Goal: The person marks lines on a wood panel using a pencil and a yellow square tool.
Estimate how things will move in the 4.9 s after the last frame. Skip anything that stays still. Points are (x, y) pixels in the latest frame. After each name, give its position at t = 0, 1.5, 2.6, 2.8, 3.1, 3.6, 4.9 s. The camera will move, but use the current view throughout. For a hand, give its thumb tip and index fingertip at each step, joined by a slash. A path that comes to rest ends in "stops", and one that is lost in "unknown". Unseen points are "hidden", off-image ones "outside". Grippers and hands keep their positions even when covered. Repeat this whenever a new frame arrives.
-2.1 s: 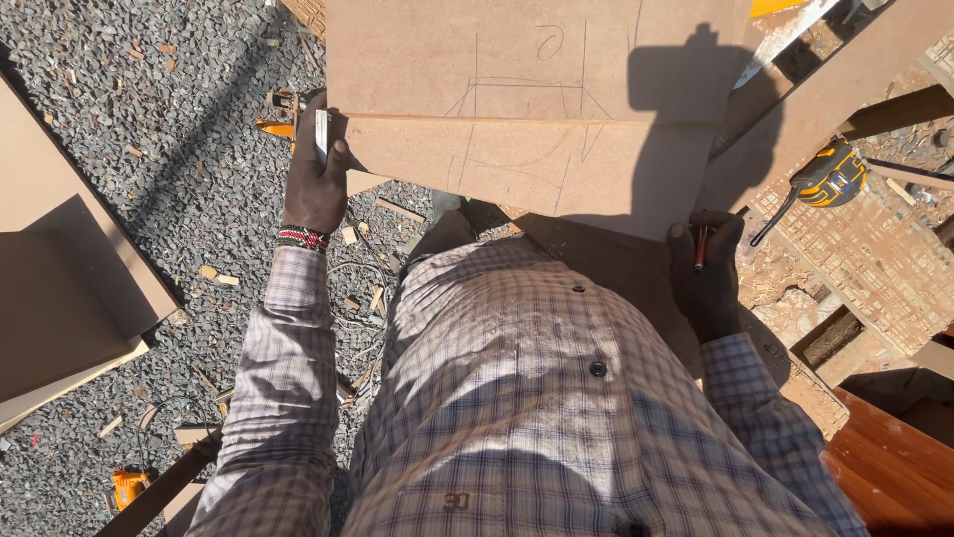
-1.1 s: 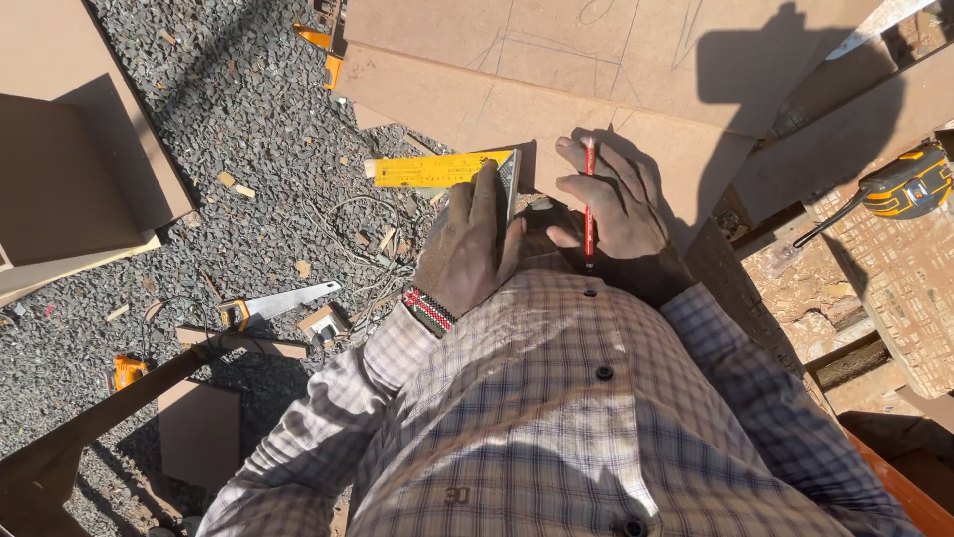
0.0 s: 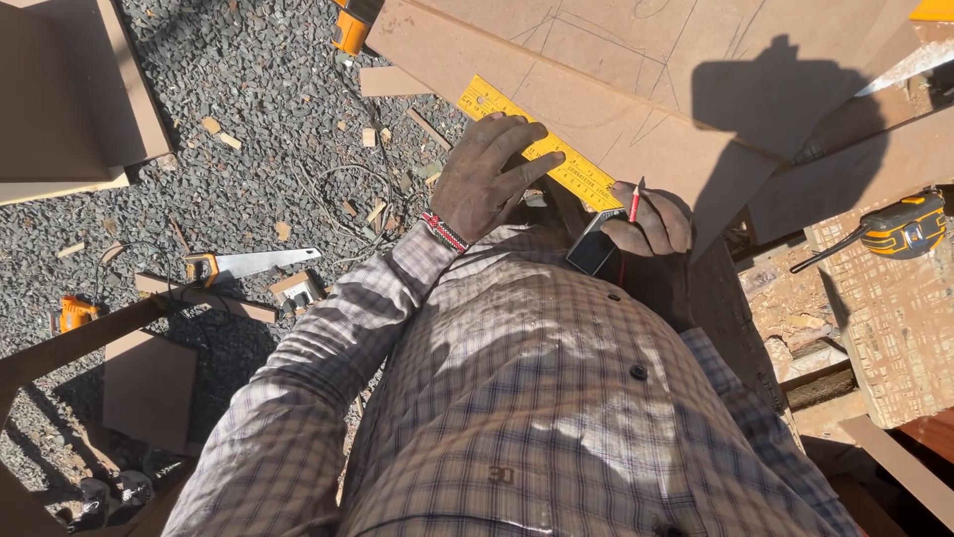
red pencil: (634, 212) (666, 158) (653, 175) (651, 174) (649, 177) stops
right hand: (607, 218)/(608, 212) (636, 147)/(614, 153) (619, 162)/(611, 163) (618, 163)/(611, 161) (615, 164)/(611, 165) (613, 166)/(606, 164) (610, 166)/(603, 162)

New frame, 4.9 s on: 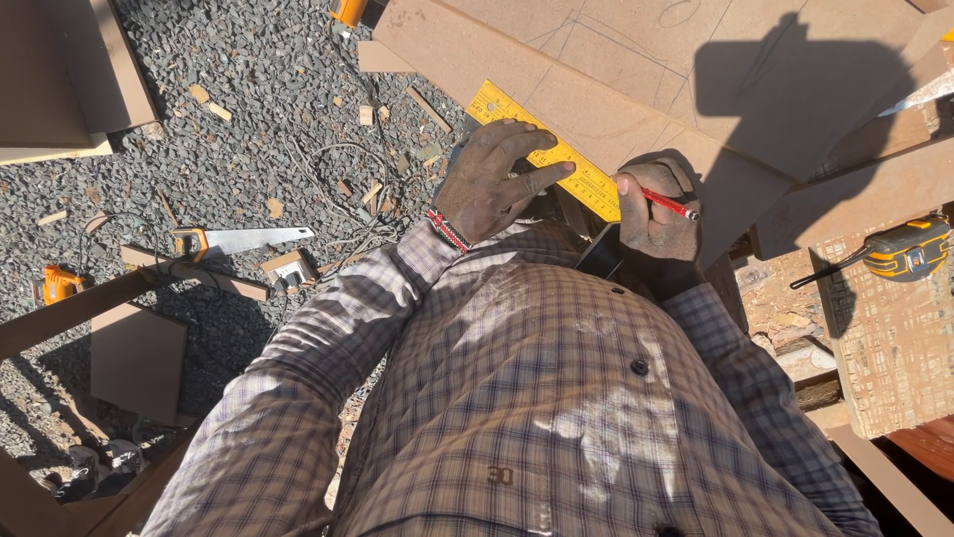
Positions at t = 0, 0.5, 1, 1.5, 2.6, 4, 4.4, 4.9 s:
yellow try square: (550, 155) (545, 152) (551, 156) (544, 204) (547, 149) (576, 135) stops
red pencil: (659, 198) (586, 132) (643, 160) (664, 295) (561, 279) (578, 251) (626, 283) (704, 268)
left hand: (546, 179)/(570, 167) (548, 182)/(569, 164) (547, 180)/(570, 168) (521, 208)/(548, 201) (538, 194)/(560, 154) (561, 207)/(598, 178) (569, 245)/(595, 192) (564, 194)/(601, 198)
right hand: (622, 180)/(615, 174) (558, 120)/(554, 138) (602, 150)/(599, 159) (635, 279)/(637, 250) (515, 272)/(567, 241) (523, 234)/(581, 211) (594, 273)/(634, 235) (688, 228)/(746, 233)

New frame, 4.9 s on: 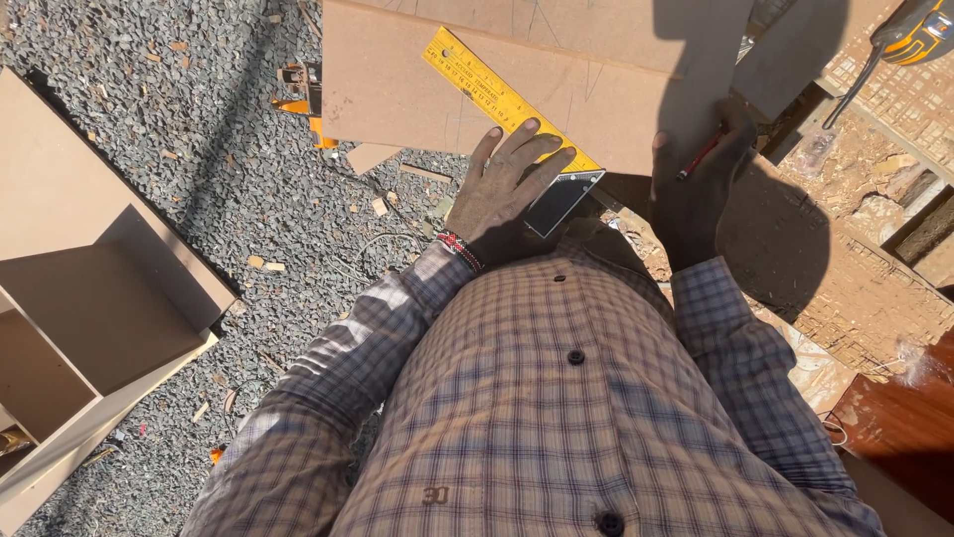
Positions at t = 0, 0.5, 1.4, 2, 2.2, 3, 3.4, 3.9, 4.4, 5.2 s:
yellow try square: (519, 113) (487, 108) (492, 100) (487, 100) (485, 99) (484, 92) stops
red pencil: (701, 155) (675, 155) (678, 64) (643, 47) (584, 30) (595, 11) (600, 130) (589, 136) (590, 137) (579, 137)
wood panel with pencil lines: (525, 97) (494, 95) (489, 84) stops
wood panel with sketched circle and arrow: (574, 24) (574, 24) (584, 17) (593, 18) (632, 1) (629, 8) outside stops
left hand: (546, 167)/(573, 151) (503, 163)/(534, 156) (497, 162)/(533, 157) (481, 172)/(530, 156) (479, 173)/(529, 156) (521, 200)/(521, 151) (521, 199)/(525, 151) (533, 202)/(530, 153) (506, 182)/(530, 154) (537, 200)/(531, 155)
right hand: (661, 129)/(721, 102) (621, 153)/(686, 116) (639, 60)/(685, 16) (579, 43)/outside (537, 25)/outside (628, 23)/outside (574, 121)/(561, 99) (550, 138)/(549, 141) (555, 137)/(555, 144) (545, 135)/(546, 143)

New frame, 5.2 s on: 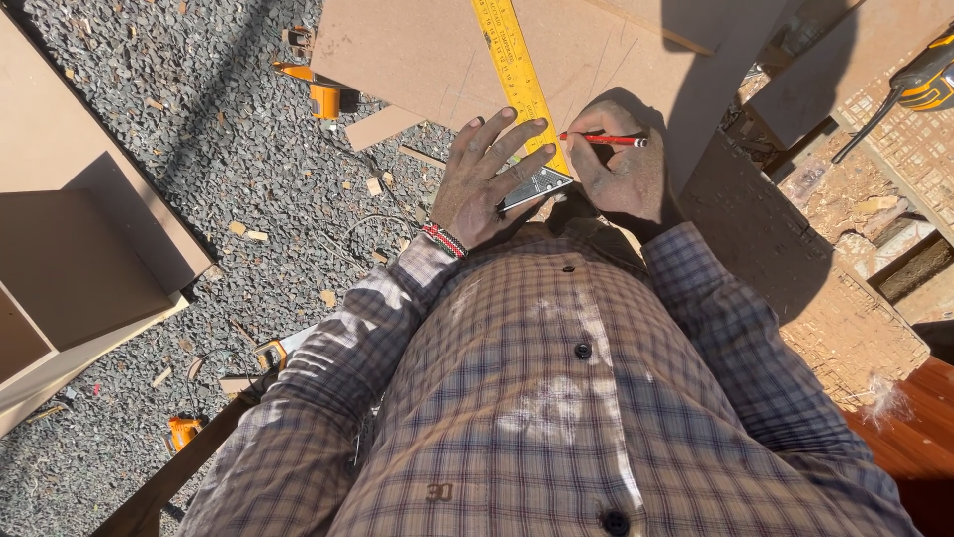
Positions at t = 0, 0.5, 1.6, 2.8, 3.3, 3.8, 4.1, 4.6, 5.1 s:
yellow try square: (520, 82) (523, 83) (405, 128) (502, 96) (513, 95) (516, 93) (512, 92) (503, 89) (496, 88)
red pencil: (605, 139) (633, 179) (640, 134) (478, 54) outside (530, 28) (500, 54) (489, 53) (503, 22)
left hand: (551, 198)/(553, 150) (548, 192)/(561, 150) (358, 200)/(361, 181) (454, 121)/(469, 127) (459, 125)/(474, 128) (462, 119)/(473, 130) (459, 118)/(473, 128) (448, 112)/(463, 127) (438, 112)/(455, 125)
right hand: (571, 132)/(571, 140) (594, 190)/(594, 183) (606, 117)/(607, 118) (445, 61)/(454, 76) (535, 3)/(531, 9) (499, 42)/(495, 48) (465, 69)/(476, 86) (457, 68)/(466, 83) (496, 44)/(520, 66)

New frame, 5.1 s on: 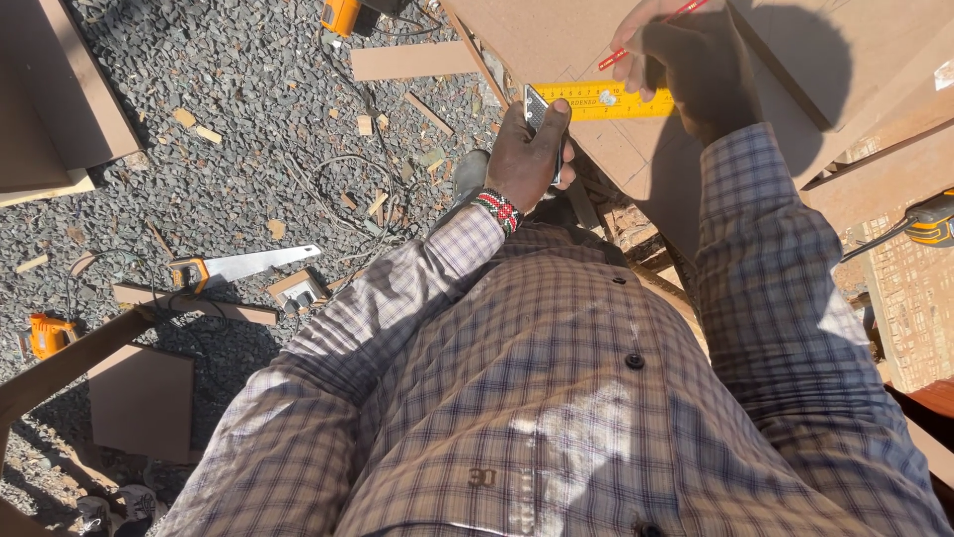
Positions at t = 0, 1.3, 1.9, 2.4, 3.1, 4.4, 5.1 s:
yellow try square: (629, 98) (619, 97) (622, 97) (544, 202) (551, 151) (634, 21) outside
red pencil: (653, 31) (605, 45) (636, 37) (754, 187) (725, 204) (887, 202) (820, 149)
wood panel with pencil lines: (641, 85) (641, 85) (641, 85) (646, 84) (660, 73) (706, 24) outside
left hand: (563, 101)/(561, 118) (567, 100)/(562, 115) (567, 100)/(563, 115) (451, 125)/(491, 162) (484, 36)/(487, 57) outside outside
right hand: (633, 50)/(651, 83) (568, 57)/(565, 79) (611, 62)/(599, 77) (724, 162)/(738, 139) (649, 213)/(729, 159) (853, 174)/(820, 187) (807, 150)/(787, 160)

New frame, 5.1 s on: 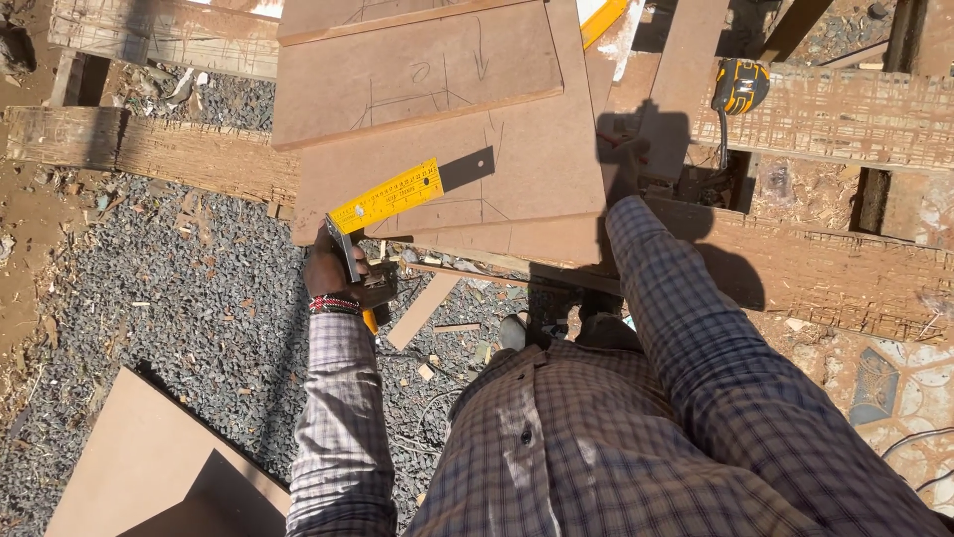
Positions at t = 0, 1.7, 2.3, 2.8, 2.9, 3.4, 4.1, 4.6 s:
yellow try square: (400, 194) (419, 226) (352, 325) (424, 246) (460, 222) (471, 187) (480, 178) (483, 179)
red pencil: (611, 139) hidden (631, 58) (573, 35) (586, 21) (533, 141) (546, 84) (535, 92)
wood panel with pencil lines: (450, 176) (549, 208) stops
large plain wood panel: hidden (780, 204) (479, 112) (462, 120) (459, 121) (447, 115) stops
left hand: (321, 222)/(348, 231) (352, 241)/(370, 248) (308, 361)/(304, 362) (374, 278)/(380, 285) (415, 245)/(423, 257) (433, 197)/(445, 219) stops
right hand: (602, 148)/(609, 159) (911, 429)/(940, 421) (600, 68)/(628, 82) (546, 39)/(585, 47) (550, 37)/(583, 27) (508, 159)/(510, 143) (527, 71)/(511, 106) (517, 118)/(512, 117)

